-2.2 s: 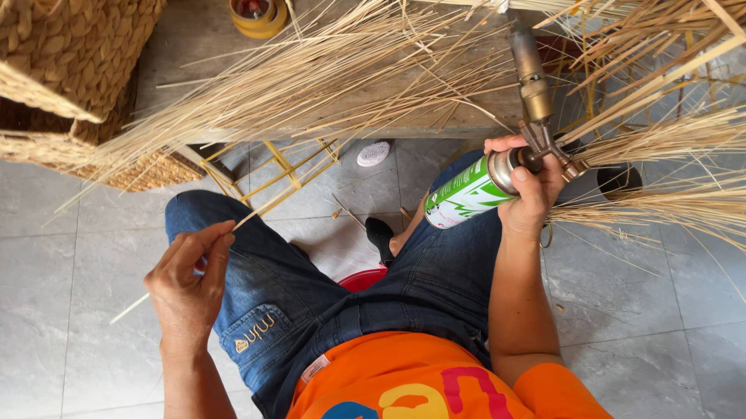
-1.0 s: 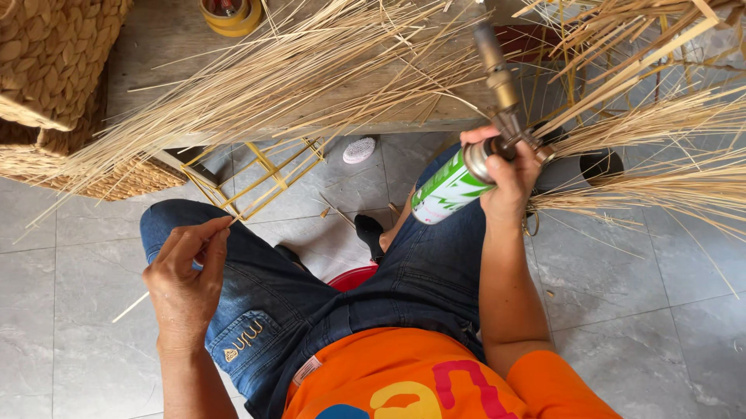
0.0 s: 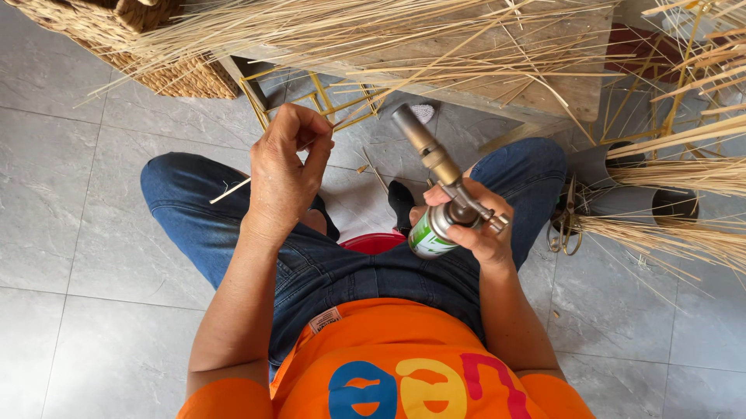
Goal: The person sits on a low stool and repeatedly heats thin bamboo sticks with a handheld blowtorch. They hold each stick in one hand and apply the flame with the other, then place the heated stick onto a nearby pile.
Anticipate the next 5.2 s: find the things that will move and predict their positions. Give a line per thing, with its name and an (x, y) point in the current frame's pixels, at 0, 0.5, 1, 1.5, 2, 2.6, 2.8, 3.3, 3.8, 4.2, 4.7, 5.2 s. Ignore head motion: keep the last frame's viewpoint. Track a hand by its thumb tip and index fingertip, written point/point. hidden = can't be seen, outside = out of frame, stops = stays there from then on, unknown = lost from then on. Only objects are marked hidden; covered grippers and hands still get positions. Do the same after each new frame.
blowtorch with green and white gas canister: (451, 213) (470, 212) (487, 199) (464, 201) (448, 194) (481, 186) (476, 199) (444, 213) (510, 177) (503, 178) (473, 197) (515, 170)
thin bamboo stick: (371, 104) (375, 111) (373, 110) (226, 89) (327, 192) (226, 191) (218, 181) (238, 171) (251, 165) (255, 163) stops
left hand: (329, 134)/(318, 131) (326, 145)/(315, 142) (321, 148)/(316, 138) (336, 136)/(334, 131) (400, 185)/(401, 174) (254, 160)/(269, 152) (232, 153)/(250, 144) (232, 155)/(248, 144) (237, 158)/(251, 147) (236, 161)/(247, 147) (245, 158)/(252, 146) (248, 161)/(254, 146)
right hand: (451, 228)/(442, 196) (471, 222)/(466, 189) (490, 206)/(486, 175) (469, 205)/(463, 172) (445, 200)/(444, 170) (484, 191)/(480, 159) (479, 207)/(472, 173) (446, 225)/(436, 193) (516, 184)/(515, 151) (510, 184)/(507, 151) (480, 206)/(472, 171) (523, 174)/(516, 147)

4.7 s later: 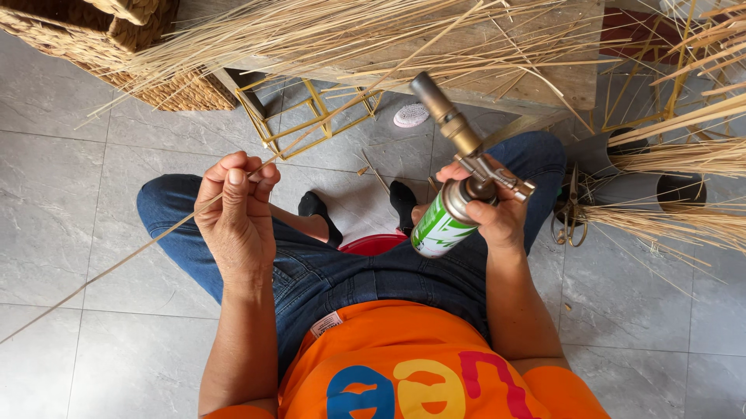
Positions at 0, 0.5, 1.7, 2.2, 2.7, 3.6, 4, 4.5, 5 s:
blowtorch with green and white gas canister: (465, 197) (506, 166) (534, 161) (531, 159) (520, 150) (506, 151) (483, 160) (435, 184) (467, 174)
thin bamboo stick: (249, 175) (250, 176) (305, 49) hidden hidden hidden hidden hidden hidden
thin bamboo stick: hidden hidden hidden hidden hidden (396, 4) (329, 89) (301, 128) (299, 139)
left hand: (234, 172)/(241, 159) (238, 174)/(243, 158) (312, 36)/(315, 14) (459, 56)/(474, 51) (404, 32)/(402, 27) (393, 5)/(398, 4) (316, 98)/(319, 87) (280, 145)/(280, 129) (276, 157)/(276, 142)
right hand: (472, 205)/(462, 170) (514, 170)/(505, 143) (540, 164)/(545, 139) (537, 161)/(542, 140) (523, 154)/(528, 134) (510, 151)/(514, 130) (486, 164)/(486, 136) (433, 193)/(427, 161) (472, 181)/(466, 148)

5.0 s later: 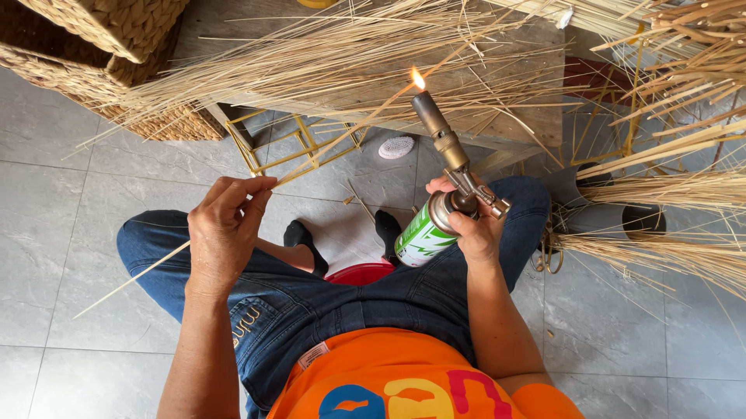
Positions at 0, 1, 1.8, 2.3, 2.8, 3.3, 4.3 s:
blowtorch with green and white gas canister: (450, 208) (492, 192) (454, 217) (417, 234) (424, 236) (428, 232) (446, 220)
left hand: (269, 192)/(270, 178) (265, 200)/(266, 186) (264, 195)/(265, 180) (271, 190)/(270, 174) (282, 185)/(272, 178) (286, 184)/(272, 183) (286, 195)/(284, 186)
right hand: (455, 215)/(449, 184) (500, 195)/(497, 166) (461, 222)/(454, 191) (422, 244)/(412, 214) (424, 247)/(415, 219) (432, 240)/(422, 209) (451, 227)/(444, 195)

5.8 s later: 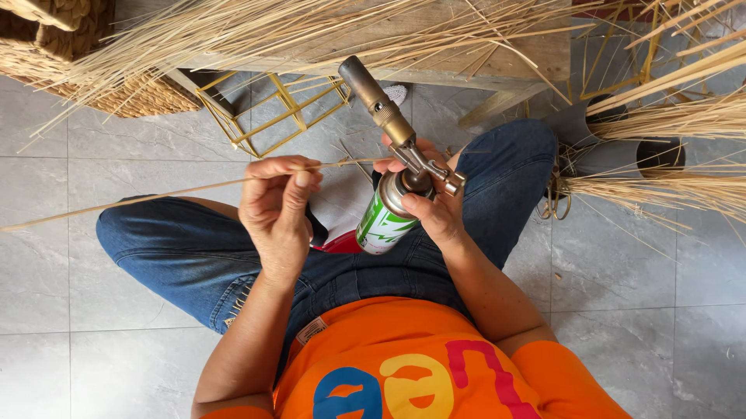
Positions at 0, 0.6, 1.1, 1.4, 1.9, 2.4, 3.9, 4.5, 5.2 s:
blowtorch with green and white gas canister: (404, 190) (436, 166) (434, 167) (445, 163) (404, 212) (462, 158) (452, 167) (403, 208) (432, 185)
thin bamboo stick: (239, 180) (164, 166) (243, 178) (231, 187) (226, 167) (232, 167) (230, 171) (225, 181) (224, 180)
left hand: (306, 173)/(296, 165) (129, 188)/(123, 178) (251, 183)/(244, 167) (231, 186)/(227, 178) (211, 175)/(207, 168) (208, 186)/(203, 176) (213, 192)/(205, 178) (222, 191)/(214, 177) (219, 191)/(211, 179)
right hand: (407, 198)/(397, 166) (439, 172)/(434, 140) (435, 172)/(428, 137) (451, 170)/(444, 133) (406, 223)/(390, 193) (469, 162)/(462, 126) (459, 172)/(450, 138) (407, 218)/(389, 188) (440, 194)/(426, 159)

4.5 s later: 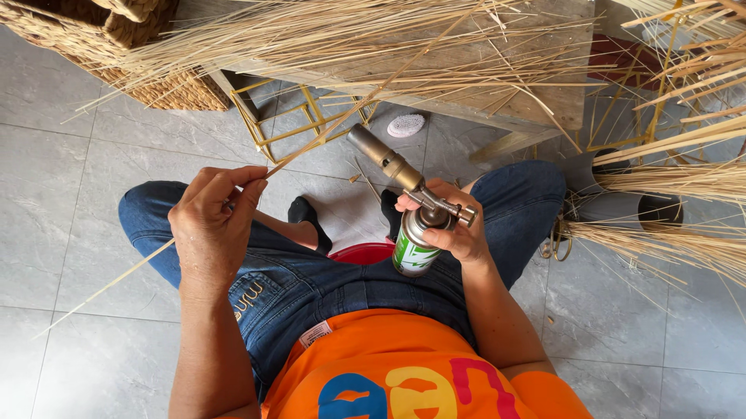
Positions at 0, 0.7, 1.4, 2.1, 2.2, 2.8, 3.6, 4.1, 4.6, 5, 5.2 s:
blowtorch with green and white gas canister: (425, 222) (456, 204) (502, 176) (512, 174) (488, 185) (481, 177) (505, 168) (509, 167) (508, 165) (497, 163) (496, 164)
thin bamboo stick: (268, 173) (267, 173) (269, 177) (274, 177) (277, 174) (275, 172) (355, 116) (460, 78) hidden hidden hidden
left hand: (264, 182)/(259, 168) (261, 182)/(256, 170) (263, 187)/(258, 175) (266, 185)/(261, 174) (269, 184)/(265, 173) (267, 180)/(263, 169) (332, 127)/(341, 115) (453, 83)/(459, 80) (410, 50)/(408, 51) (386, 56)/(381, 51) (379, 56)/(379, 47)
right hand: (429, 232)/(415, 202) (462, 213)/(453, 180) (512, 180)/(505, 149) (519, 176)/(518, 150) (494, 188)/(492, 159) (485, 180)/(485, 153) (507, 168)/(512, 148) (511, 168)/(517, 148) (511, 165)/(515, 147) (497, 165)/(504, 146) (497, 165)/(502, 146)

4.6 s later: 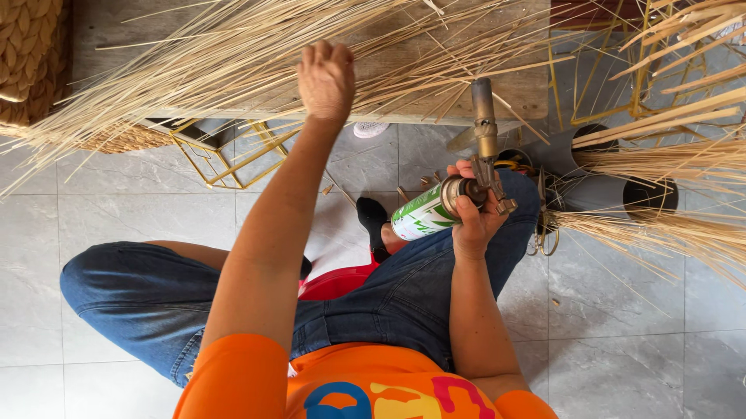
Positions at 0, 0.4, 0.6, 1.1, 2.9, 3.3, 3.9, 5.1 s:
blowtorch with green and white gas canister: (460, 196) (447, 195) (448, 194) (449, 195) (378, 264) (387, 263) (375, 285) (404, 271)
thin bamboo stick: hidden hidden hidden (293, 67) (348, 244) (365, 237) (340, 225) (237, 201)
left hand: (346, 59)/(344, 61) (322, 71)/(314, 67) (315, 72)/(312, 62) (294, 70)/(288, 73) unknown
right hand: (463, 196)/(467, 172) (447, 198)/(453, 173) (448, 197)/(452, 172) (451, 198)/(454, 172) (388, 276)/(377, 224) (393, 274)/(384, 224) (384, 302)/(369, 244) (410, 284)/(397, 231)

